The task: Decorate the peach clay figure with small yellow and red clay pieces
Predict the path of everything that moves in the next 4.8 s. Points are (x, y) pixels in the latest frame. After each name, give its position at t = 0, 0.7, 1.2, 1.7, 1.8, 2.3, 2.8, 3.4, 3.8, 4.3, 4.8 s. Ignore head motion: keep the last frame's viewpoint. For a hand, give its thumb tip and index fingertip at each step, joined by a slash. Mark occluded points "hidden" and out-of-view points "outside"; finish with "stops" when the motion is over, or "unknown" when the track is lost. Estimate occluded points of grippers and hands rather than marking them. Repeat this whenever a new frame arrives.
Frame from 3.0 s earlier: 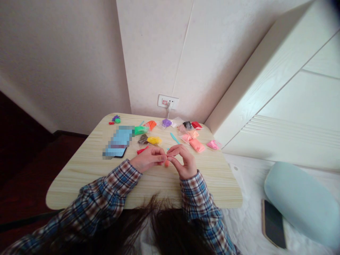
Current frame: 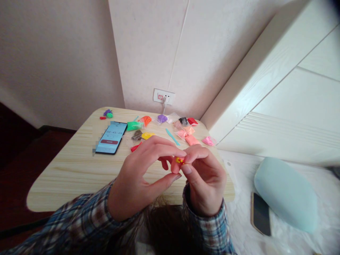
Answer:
peach clay figure: (176, 165) (175, 166) (175, 166) (173, 165) (173, 165) (159, 149) (150, 147) (162, 158) (165, 164) (167, 166) (168, 166)
left hand: (179, 169)/(186, 160) (175, 167)/(184, 160) (176, 171)/(184, 163) (172, 168)/(181, 161) (172, 166)/(182, 163) (162, 157)/(163, 144) (155, 155)/(156, 141) (162, 166)/(172, 153) (167, 174)/(175, 155) (171, 175)/(171, 160) (170, 172)/(173, 160)
right hand: (184, 165)/(183, 166) (181, 167)/(190, 163) (181, 161)/(187, 162) (181, 160)/(184, 160) (179, 161)/(182, 160) (182, 152)/(181, 152) (169, 152)/(168, 152) (169, 149)/(170, 150) (174, 161)/(175, 162) stops

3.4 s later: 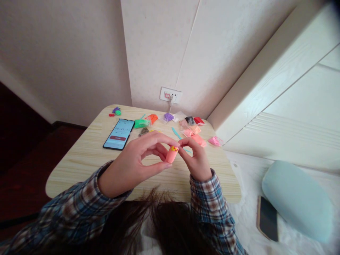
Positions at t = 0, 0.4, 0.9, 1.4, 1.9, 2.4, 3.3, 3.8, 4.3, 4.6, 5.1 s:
peach clay figure: (172, 154) hidden (179, 160) (178, 160) (182, 166) (182, 165) (184, 164) (183, 165) (174, 151) (170, 153) (169, 148)
left hand: (170, 162)/(181, 150) (176, 169)/(184, 151) (179, 171)/(180, 156) (179, 168)/(183, 156) (182, 177)/(187, 161) (182, 175)/(186, 162) (184, 173)/(188, 164) (182, 172)/(187, 164) (175, 161)/(177, 144) (173, 163)/(172, 144) (155, 140)/(151, 127)
right hand: (176, 146)/(177, 147) (184, 158)/(184, 158) (183, 159)/(184, 160) (183, 160)/(184, 160) (188, 158)/(189, 161) (197, 157)/(197, 158) (191, 160)/(190, 160) (189, 159)/(189, 161) (175, 162)/(180, 144) (167, 161)/(167, 148) (168, 152)/(167, 146)

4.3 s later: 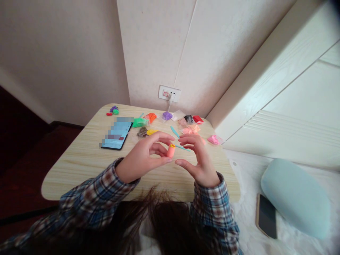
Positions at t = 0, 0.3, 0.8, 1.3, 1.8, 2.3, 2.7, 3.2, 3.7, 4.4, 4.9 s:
bag of yellow clay: (151, 132) (151, 132) (151, 132) (155, 133) (152, 128) (163, 133) (163, 141) (162, 145) (164, 151) (164, 155) (163, 154)
teal spoon-tipped sculpting tool: (183, 147) (183, 147) (183, 147) (183, 147) (172, 144) (172, 144) (180, 136) (180, 149) (181, 160) (176, 165) (173, 166)
left hand: (173, 161)/(175, 143) (171, 163)/(171, 143) (153, 140)/(149, 126) (156, 139)/(161, 130) (153, 132)/(157, 125) (162, 141)/(161, 131) (162, 145)/(160, 138) (166, 149)/(162, 143) (169, 155)/(165, 151) (166, 156)/(168, 154) (168, 161)/(163, 154)
right hand: (174, 161)/(179, 144) (165, 161)/(165, 148) (167, 152)/(166, 146) (167, 154)/(166, 145) (178, 145)/(177, 144) (175, 144)/(173, 144) (184, 137)/(182, 139) (189, 154)/(188, 162) (193, 166)/(191, 175) (193, 170)/(187, 182) (183, 167)/(185, 177)

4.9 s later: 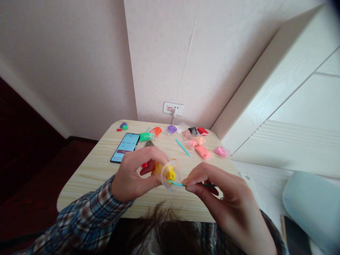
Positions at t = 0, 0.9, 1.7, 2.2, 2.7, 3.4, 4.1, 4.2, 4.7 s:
bag of yellow clay: (167, 174) (172, 174) (167, 169) (167, 163) (170, 148) (170, 148) stops
teal spoon-tipped sculpting tool: (177, 184) (201, 173) (184, 181) (189, 166) (205, 148) (197, 151) (192, 161) stops
left hand: (172, 178)/(168, 170) (178, 179)/(173, 170) (175, 175)/(171, 169) (173, 165)/(168, 160) (168, 146)/(173, 145) (180, 154)/(178, 158) (178, 159)/(179, 163) (178, 159)/(179, 162) (181, 161)/(180, 163)
right hand: (187, 184)/(190, 194) (197, 179)/(197, 182) (179, 182)/(178, 185) (184, 170)/(181, 173) (193, 155)/(192, 162) (186, 153)/(183, 154) (188, 156)/(184, 151) (185, 160)/(182, 156) (181, 161)/(179, 162)

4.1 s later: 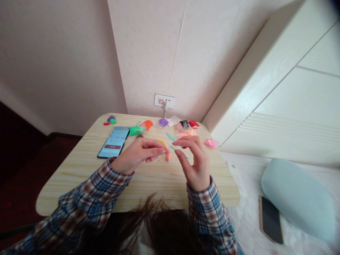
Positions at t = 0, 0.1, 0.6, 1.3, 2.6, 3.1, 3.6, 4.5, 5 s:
peach clay figure: (168, 157) (168, 157) (168, 157) (168, 157) (169, 157) (171, 155) (179, 159) (185, 169) (184, 168)
left hand: (167, 151)/(168, 156) (167, 152)/(169, 154) (170, 153)/(169, 156) (169, 150)/(169, 152) (171, 159)/(171, 148) (172, 157)/(172, 145) (179, 166)/(174, 140) (185, 177)/(183, 149) (185, 176)/(187, 150)
right hand: (178, 148)/(174, 144) (174, 153)/(171, 149) (170, 154)/(169, 154) (187, 144)/(185, 145) (180, 147)/(180, 149) (180, 148)/(181, 150) (189, 156)/(188, 155) (186, 168)/(189, 167) (186, 168)/(190, 168)

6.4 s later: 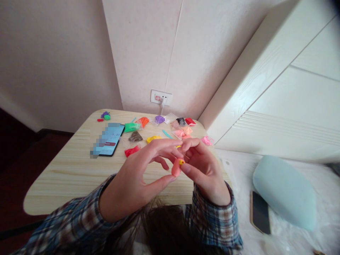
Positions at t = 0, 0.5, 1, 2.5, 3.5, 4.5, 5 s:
peach clay figure: (177, 168) (177, 168) (172, 159) (160, 159) (157, 161) stops
left hand: (176, 174)/(184, 145) (177, 178)/(173, 142) (174, 168)/(167, 141) (151, 150)/(150, 149) (159, 157)/(156, 161) stops
right hand: (181, 165)/(184, 153) (189, 164)/(181, 152) (169, 167)/(174, 147) (159, 163)/(160, 153) (158, 157)/(157, 159) (159, 157)/(157, 158) (161, 156)/(159, 156)

